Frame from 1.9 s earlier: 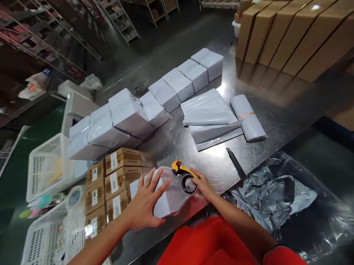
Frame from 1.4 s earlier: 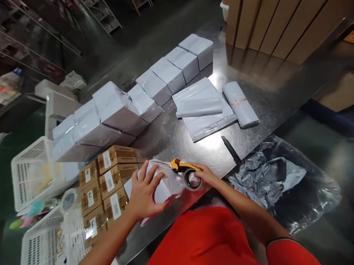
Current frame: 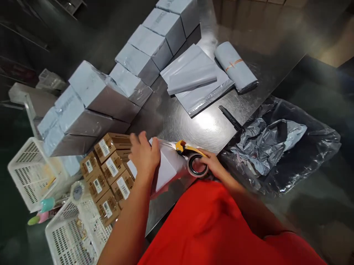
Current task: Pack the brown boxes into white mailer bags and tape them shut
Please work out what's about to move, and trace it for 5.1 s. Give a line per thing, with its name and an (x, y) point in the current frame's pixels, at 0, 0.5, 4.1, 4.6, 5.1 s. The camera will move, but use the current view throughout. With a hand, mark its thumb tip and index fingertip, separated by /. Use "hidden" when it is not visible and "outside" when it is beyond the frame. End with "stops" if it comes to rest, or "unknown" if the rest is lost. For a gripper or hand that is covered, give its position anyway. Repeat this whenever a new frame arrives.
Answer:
white wrapped parcel: (160, 165) (154, 167) (107, 57) stops
yellow tape dispenser: (193, 159) (205, 161) hidden hidden (171, 157)
left hand: (155, 139)/(147, 134) (174, 166)/(172, 156) unknown
right hand: (201, 162)/(193, 152) (211, 161)/(202, 151) (166, 86)/(172, 92) (160, 155)/(171, 156) (140, 192)/(121, 174)

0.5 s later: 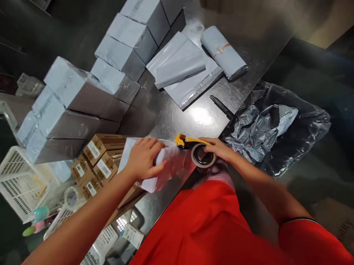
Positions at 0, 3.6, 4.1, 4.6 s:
white wrapped parcel: (149, 163) (84, 51) stops
yellow tape dispenser: (197, 150) hidden hidden (162, 150)
pair of brown boxes: (123, 200) (123, 200) (123, 200) (117, 190)
right hand: (205, 151)/(196, 143) (152, 79)/(160, 85) (153, 150)/(165, 150) (137, 190)/(116, 175)

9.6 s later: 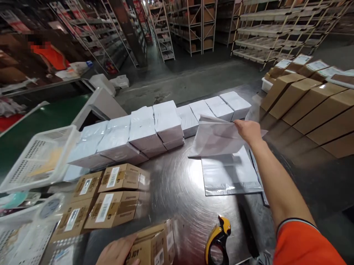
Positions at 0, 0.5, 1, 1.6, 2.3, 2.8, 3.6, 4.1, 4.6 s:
pair of brown boxes: hidden hidden (148, 252) (150, 256) outside outside outside outside hidden
white mailer bag: (218, 138) (223, 156) (226, 165) (225, 168) (224, 167) (151, 219) (136, 201) (107, 263) (111, 256)
right hand: (233, 128)/(231, 129) (232, 179)/(230, 179) (224, 178)/(232, 184) (228, 184)/(226, 181) (204, 167)/(201, 165) (179, 195)/(182, 191) (162, 204)/(162, 204) outside outside

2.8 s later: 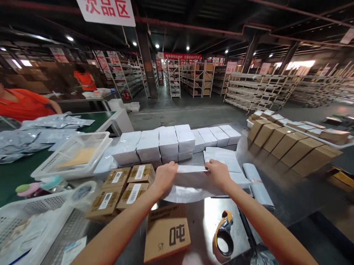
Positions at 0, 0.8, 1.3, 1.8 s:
white mailer bag: (189, 184) (166, 187) (163, 207) (162, 207)
left hand: (172, 170)/(174, 171) (145, 206)/(150, 203) (139, 244)/(145, 239) (133, 264)/(143, 257)
right hand: (206, 171)/(206, 171) (185, 191)/(183, 192) (191, 219)/(182, 217) (191, 240)/(186, 243)

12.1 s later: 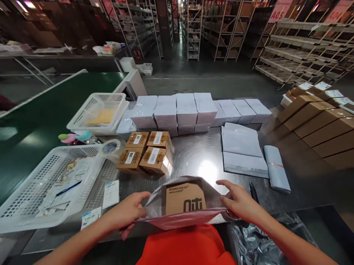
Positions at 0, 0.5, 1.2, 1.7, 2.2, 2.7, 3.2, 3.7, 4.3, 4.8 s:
white mailer bag: (186, 206) (184, 209) (184, 201) (183, 203) (178, 202) (177, 200) (180, 199) (174, 201) stops
left hand: (145, 212)/(152, 199) (173, 178)/(173, 181) (175, 194)/(177, 197) (184, 200)/(184, 196) (184, 189)/(182, 195) (149, 217)/(160, 202) (153, 194)/(159, 194) (151, 193)/(146, 204) (153, 193)/(147, 204) (154, 194)/(149, 204)
right hand: (222, 197)/(215, 183) (201, 177)/(198, 177) (200, 187)/(200, 190) (200, 209)/(199, 198) (196, 187)/(198, 191) (196, 186)/(199, 191) (172, 174)/(173, 178) (139, 199)/(148, 193) (144, 194)/(147, 193) (143, 201)/(146, 196)

